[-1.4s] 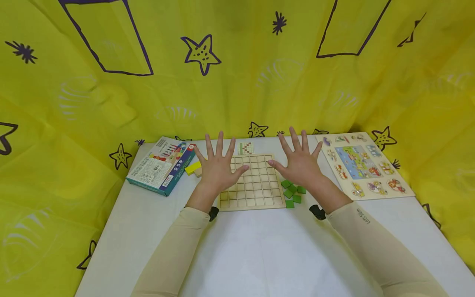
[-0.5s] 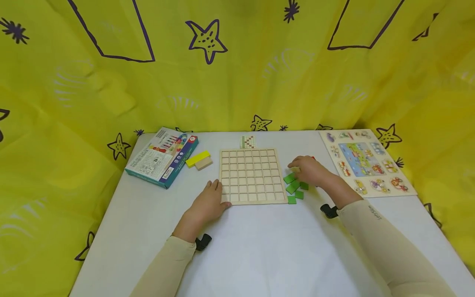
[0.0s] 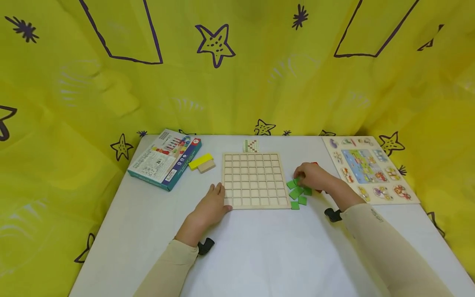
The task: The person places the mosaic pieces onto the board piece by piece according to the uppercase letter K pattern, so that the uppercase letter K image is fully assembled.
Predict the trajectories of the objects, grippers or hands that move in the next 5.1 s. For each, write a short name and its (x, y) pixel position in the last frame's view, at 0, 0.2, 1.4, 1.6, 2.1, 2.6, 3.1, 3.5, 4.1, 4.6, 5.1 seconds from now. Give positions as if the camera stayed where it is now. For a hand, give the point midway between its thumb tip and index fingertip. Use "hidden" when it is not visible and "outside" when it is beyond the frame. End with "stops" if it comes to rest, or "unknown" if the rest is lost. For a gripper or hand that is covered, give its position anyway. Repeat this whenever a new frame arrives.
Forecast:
green square mosaic tile: (298, 180) (299, 182) (239, 152) (237, 156) stops
right hand: (300, 182) (301, 182) (243, 152) (241, 156) (240, 159) (238, 159) (238, 159) (238, 160) (273, 147) (296, 180) (296, 187)

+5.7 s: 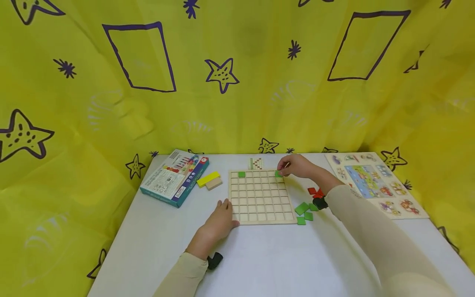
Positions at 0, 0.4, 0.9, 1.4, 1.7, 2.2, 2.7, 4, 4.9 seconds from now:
green square mosaic tile: (278, 173) (256, 169) (242, 178) stops
green square mosaic tile: (304, 206) (304, 206) (304, 206) (304, 206) (304, 206) (304, 206) (304, 206) (304, 202) (266, 173)
right hand: (282, 174) (261, 169) (246, 177) (244, 179) (244, 180) (259, 173) (294, 187) (306, 199) (269, 171)

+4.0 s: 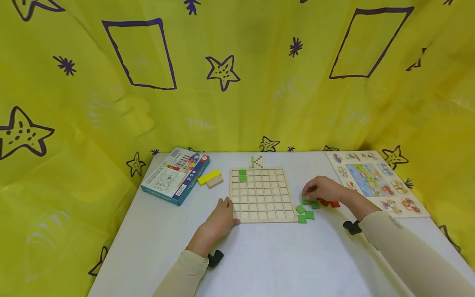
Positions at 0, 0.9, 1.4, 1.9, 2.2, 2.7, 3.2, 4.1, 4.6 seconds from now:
green square mosaic tile: (306, 200) (267, 171) (245, 177) (243, 184) stops
green square mosaic tile: (315, 205) (315, 205) (315, 205) (315, 205) (315, 205) (315, 205) (315, 205) (312, 204) (288, 183)
right hand: (308, 198) (270, 170) (249, 176) (244, 182) (244, 183) (250, 180) (291, 187) (314, 206) (291, 183)

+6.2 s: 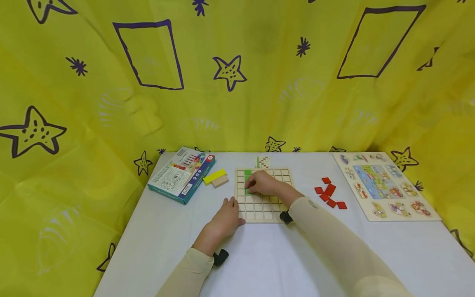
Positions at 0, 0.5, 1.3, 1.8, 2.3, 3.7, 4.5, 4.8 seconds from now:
green square mosaic tile: (315, 216) (315, 216) (315, 216) (315, 216) (316, 215) (255, 193) (250, 199) (249, 200)
right hand: (250, 191) (250, 191) (294, 190) (316, 214) (318, 218) (260, 192) (253, 199) (252, 199)

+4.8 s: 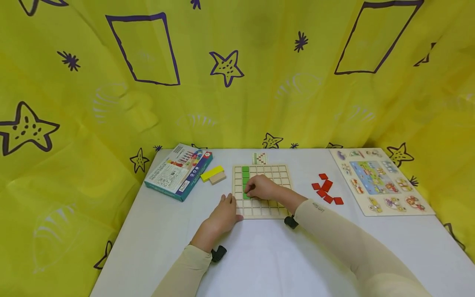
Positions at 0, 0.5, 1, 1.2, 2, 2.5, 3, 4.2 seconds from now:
green square mosaic tile: (303, 206) (303, 206) (303, 206) (303, 206) (304, 206) (299, 198) (272, 186) (247, 204)
right hand: (249, 196) (252, 193) (284, 191) (297, 195) (308, 207) (304, 197) (277, 185) (251, 205)

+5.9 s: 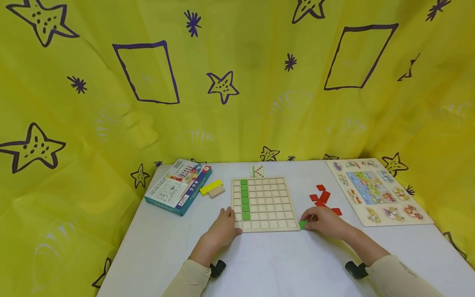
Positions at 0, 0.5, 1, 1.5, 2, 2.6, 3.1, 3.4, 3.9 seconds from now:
green square mosaic tile: (303, 224) (284, 208) (253, 212) (245, 224) (245, 224) (245, 227) (245, 224) stops
right hand: (306, 225) (287, 208) (257, 211) (247, 224) (249, 225) (245, 226) (246, 229) (246, 227) (253, 215)

